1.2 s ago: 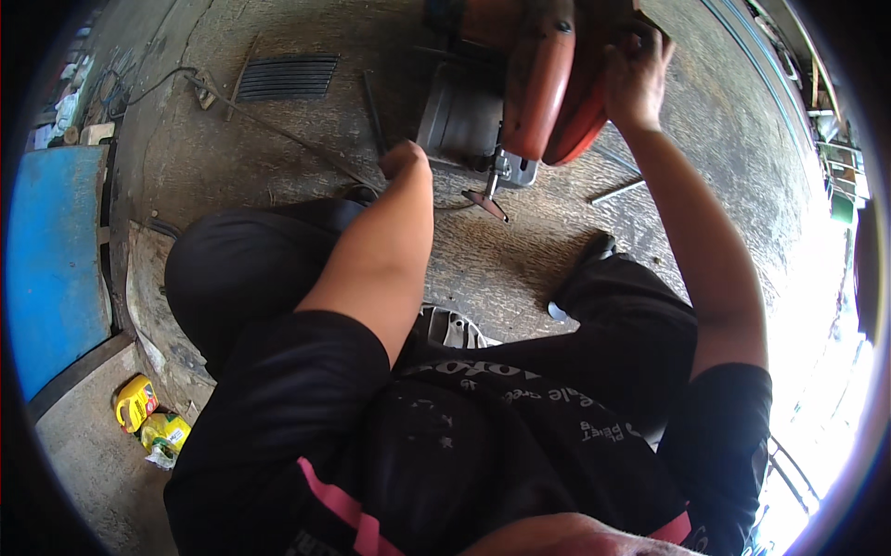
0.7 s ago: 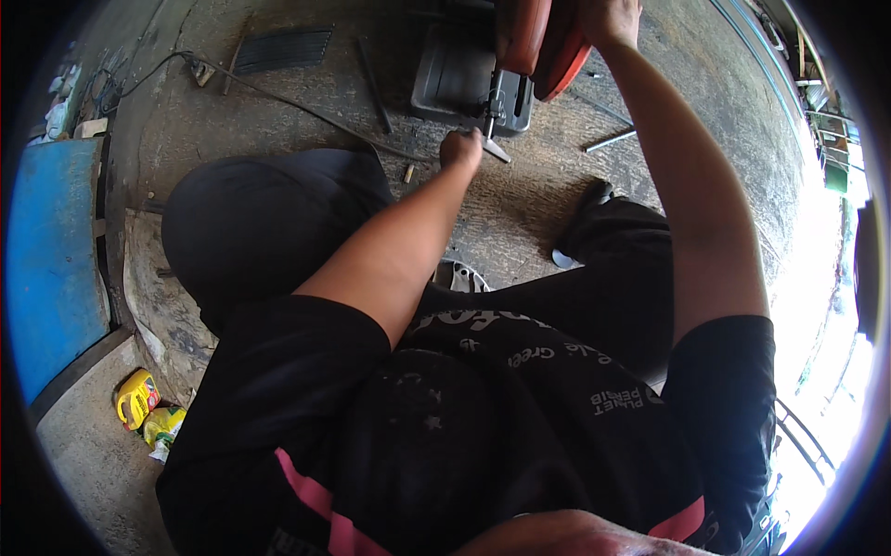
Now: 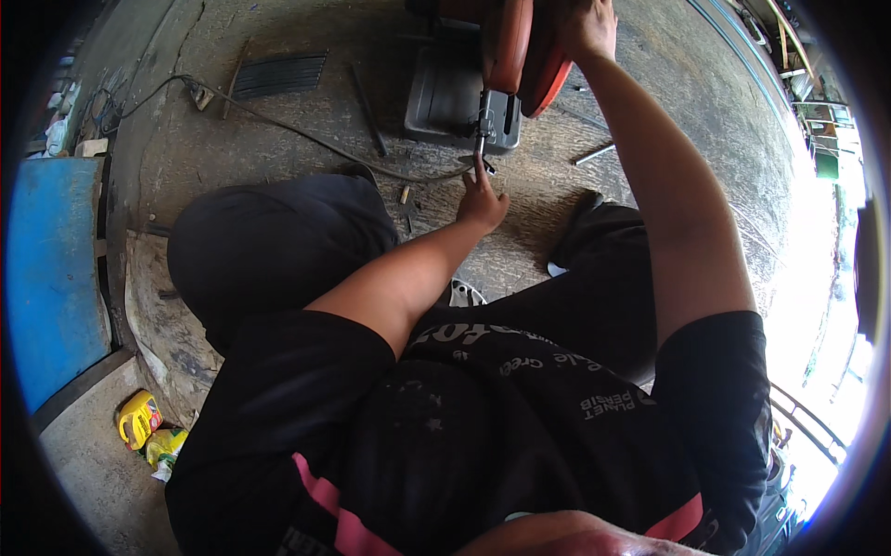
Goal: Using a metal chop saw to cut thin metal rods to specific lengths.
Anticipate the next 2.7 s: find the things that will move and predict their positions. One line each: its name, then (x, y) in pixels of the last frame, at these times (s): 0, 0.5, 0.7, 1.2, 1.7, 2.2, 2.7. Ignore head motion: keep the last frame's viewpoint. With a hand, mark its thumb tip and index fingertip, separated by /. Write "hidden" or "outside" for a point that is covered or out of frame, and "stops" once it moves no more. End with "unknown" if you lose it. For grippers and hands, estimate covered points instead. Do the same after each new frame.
left hand: (491, 192)/(467, 159) (479, 189)/(439, 160) (475, 230)/(482, 191) (499, 198)/(474, 155) (477, 181)/(443, 157) (473, 204)/(459, 184) (503, 197)/(482, 149)

